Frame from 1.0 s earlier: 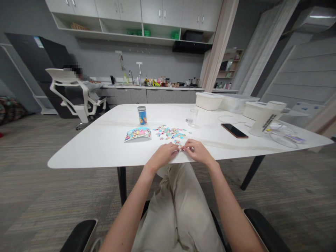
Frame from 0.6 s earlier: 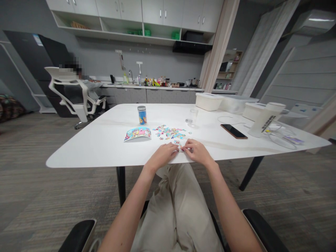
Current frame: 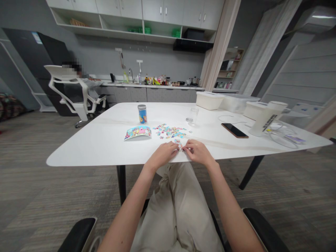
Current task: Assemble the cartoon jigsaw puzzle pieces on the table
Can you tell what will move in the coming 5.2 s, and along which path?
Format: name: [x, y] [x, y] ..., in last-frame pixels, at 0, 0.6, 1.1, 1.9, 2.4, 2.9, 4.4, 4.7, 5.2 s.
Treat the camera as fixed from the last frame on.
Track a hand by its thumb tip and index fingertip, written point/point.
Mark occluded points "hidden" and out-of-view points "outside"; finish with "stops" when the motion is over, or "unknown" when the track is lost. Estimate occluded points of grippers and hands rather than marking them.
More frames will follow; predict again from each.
left hand: [177, 152]/[180, 151] [177, 151]/[179, 152] [177, 151]/[180, 150] [177, 151]/[180, 151] [177, 151]/[180, 151] [177, 151]/[179, 150] [175, 150]/[176, 145] [175, 151]/[176, 147] [176, 150]/[179, 143]
right hand: [185, 149]/[183, 151] [184, 149]/[181, 151] [186, 149]/[180, 150] [186, 155]/[180, 153] [186, 153]/[180, 153] [185, 150]/[180, 152] [184, 130]/[179, 131] [188, 127]/[183, 127] [188, 131]/[183, 132]

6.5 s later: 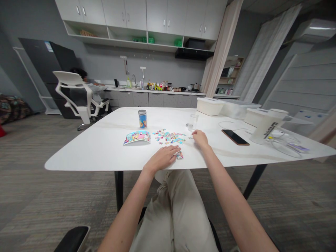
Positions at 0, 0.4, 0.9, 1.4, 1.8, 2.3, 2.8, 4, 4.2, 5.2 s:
left hand: [176, 156]/[181, 150] [175, 155]/[177, 150] [173, 151]/[169, 147] [172, 150]/[166, 147] [172, 152]/[169, 146] [172, 152]/[169, 146] [172, 153]/[169, 146] stops
right hand: [195, 137]/[191, 135] [190, 136]/[186, 136] [184, 138]/[180, 140] [182, 139]/[180, 142] [182, 140]/[179, 140] [182, 139]/[182, 138] [181, 141]/[181, 140] [184, 140]/[184, 140] [183, 140]/[184, 139] [184, 138]/[182, 136]

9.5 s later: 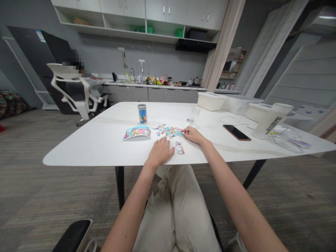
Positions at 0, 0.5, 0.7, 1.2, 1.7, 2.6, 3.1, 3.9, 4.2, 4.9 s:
left hand: [173, 148]/[170, 145] [152, 126]/[154, 127] [154, 130]/[156, 132] [156, 132]/[158, 133] [157, 134]/[157, 135] [160, 129]/[161, 131] [165, 130]/[167, 129] [164, 137]/[164, 128] [165, 135]/[164, 132] [165, 134]/[165, 134]
right hand: [183, 135]/[180, 133] [190, 132]/[186, 130] [192, 133]/[188, 131] [187, 134]/[180, 132] stops

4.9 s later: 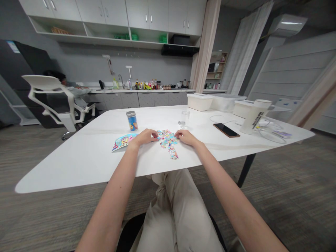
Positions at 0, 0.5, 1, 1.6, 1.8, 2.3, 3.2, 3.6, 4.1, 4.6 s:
right hand: [180, 137]/[174, 137] [172, 141]/[170, 141] [173, 140]/[172, 139] [173, 140]/[173, 138] [177, 137]/[176, 137] [182, 136]/[178, 135] [183, 137]/[179, 135] [181, 136]/[178, 135] [180, 136]/[177, 135] [176, 137]/[172, 137]

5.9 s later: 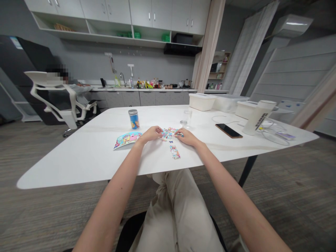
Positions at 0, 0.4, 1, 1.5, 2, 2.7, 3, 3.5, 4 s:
right hand: [178, 137]/[174, 135] [178, 136]/[174, 135] [184, 135]/[182, 134] [187, 136]/[184, 131] [185, 135]/[182, 134] [180, 136]/[179, 131] [180, 135]/[180, 131] [179, 133]/[179, 131] [180, 137]/[178, 131]

